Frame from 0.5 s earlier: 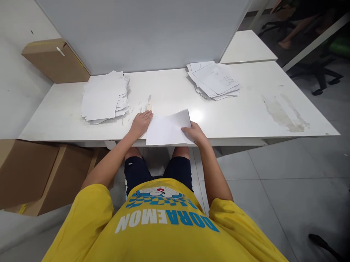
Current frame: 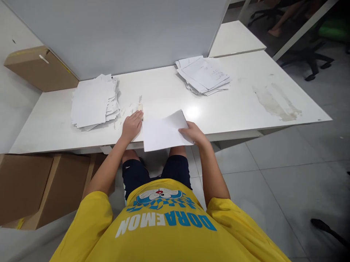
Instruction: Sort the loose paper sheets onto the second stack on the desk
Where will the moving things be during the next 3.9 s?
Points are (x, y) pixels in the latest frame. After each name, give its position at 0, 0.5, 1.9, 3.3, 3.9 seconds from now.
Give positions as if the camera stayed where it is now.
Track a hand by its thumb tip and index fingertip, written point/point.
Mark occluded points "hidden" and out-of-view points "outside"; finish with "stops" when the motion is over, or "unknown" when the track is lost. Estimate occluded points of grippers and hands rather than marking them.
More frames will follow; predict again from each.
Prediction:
set of white paper sheets: (166, 132) (204, 73) (198, 79) stops
set of white paper sheets: (92, 103) (92, 103) (92, 103) (111, 116) (116, 116)
left hand: (141, 120)/(145, 113) (141, 123)/(148, 118) (105, 132)/(106, 127) (90, 112)/(90, 110) (84, 119)/(82, 119)
right hand: (181, 131)/(179, 127) (212, 79)/(216, 72) (196, 114)/(200, 106) (116, 120)/(117, 117) (120, 118)/(120, 116)

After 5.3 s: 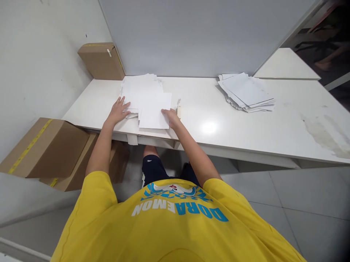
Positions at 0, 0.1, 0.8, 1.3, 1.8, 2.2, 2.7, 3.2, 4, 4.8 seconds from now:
set of white paper sheets: (154, 110) (155, 110) (152, 109) (147, 123) (158, 109) (164, 120) (169, 113) (191, 143) (204, 127) (202, 126)
left hand: (133, 113)/(131, 104) (132, 112)/(131, 103) (130, 110)/(133, 111) (125, 119)/(129, 118) (149, 116)/(140, 105) (154, 114)/(146, 104) (156, 119)/(155, 114) (184, 131)/(182, 133) (181, 118)/(184, 113) (179, 118)/(182, 113)
right hand: (162, 110)/(162, 109) (162, 109)/(163, 108) (161, 108)/(161, 108) (156, 123)/(156, 119) (172, 119)/(174, 116) (176, 116)/(177, 113) (183, 115)/(182, 112) (197, 149)/(195, 143) (196, 135)/(197, 131) (195, 135)/(195, 133)

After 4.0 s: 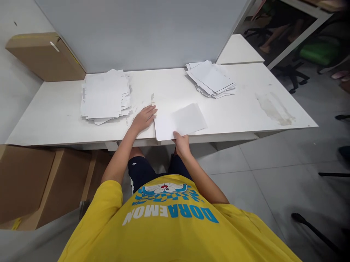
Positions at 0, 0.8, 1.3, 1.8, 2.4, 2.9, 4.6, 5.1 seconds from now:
set of white paper sheets: (179, 122) (178, 122) (231, 74) (208, 77) (211, 78) stops
set of white paper sheets: (103, 95) (103, 95) (103, 95) (103, 95) (103, 95) (103, 95) (176, 136) (176, 134)
left hand: (156, 117)/(158, 111) (155, 117)/(158, 111) (154, 116)/(156, 110) (151, 116)/(154, 111) (151, 116)/(155, 110) (120, 116)/(112, 104) (158, 130)/(153, 121) unknown
right hand: (174, 132)/(174, 127) (173, 132)/(173, 129) (219, 90)/(225, 84) (206, 72)/(206, 69) (182, 90)/(182, 88) (170, 105)/(168, 101) (200, 137)/(192, 132) (199, 132)/(193, 135)

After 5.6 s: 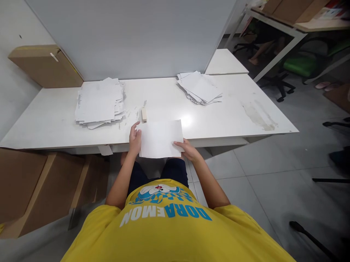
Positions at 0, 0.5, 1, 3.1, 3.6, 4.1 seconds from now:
set of white paper sheets: (161, 139) (165, 133) (165, 128) (198, 91) stops
set of printed white paper sheets: (98, 101) (98, 101) (98, 101) (98, 101) (108, 119) (119, 128)
right hand: (173, 142)/(172, 139) (178, 137)/(177, 132) (179, 132)/(176, 127) (197, 104)/(202, 101) unknown

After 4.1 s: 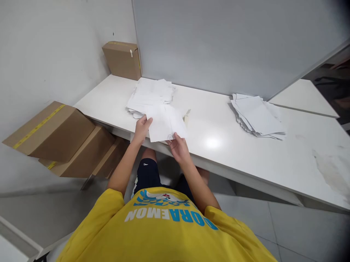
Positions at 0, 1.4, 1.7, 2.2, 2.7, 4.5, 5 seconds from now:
set of printed white paper sheets: (165, 122) (186, 138) (200, 139) (202, 150) (202, 142) (263, 111) (264, 114)
left hand: (152, 115)/(153, 117) (171, 157)/(170, 150) (171, 137)/(173, 130) (187, 143)/(186, 139) (181, 133)/(179, 128) (186, 128)/(191, 123) (169, 111)/(169, 98)
right hand: (176, 132)/(173, 130) (194, 145)/(197, 135) (197, 149)/(203, 140) (229, 151)/(219, 150) (217, 148)/(216, 143) (277, 121)/(274, 114) unknown

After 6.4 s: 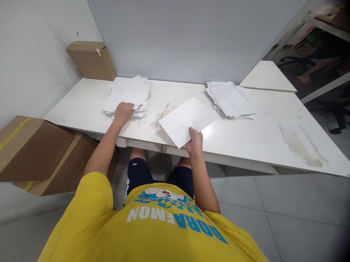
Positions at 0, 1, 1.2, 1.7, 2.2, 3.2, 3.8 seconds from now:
set of printed white paper sheets: (187, 122) (166, 125) (163, 131) (161, 133) (178, 126) (173, 121) (196, 129)
left hand: (133, 110)/(137, 108) (152, 126)/(149, 124) (149, 126)/(148, 124) (148, 129)/(147, 126) (139, 103)/(131, 97) (166, 143)/(166, 140) (170, 128)/(164, 109)
right hand: (191, 128)/(192, 123) (181, 133)/(173, 125) (175, 136)/(179, 126) (173, 135)/(178, 125) (188, 131)/(193, 125) (184, 135)/(181, 126) (196, 142)/(202, 131)

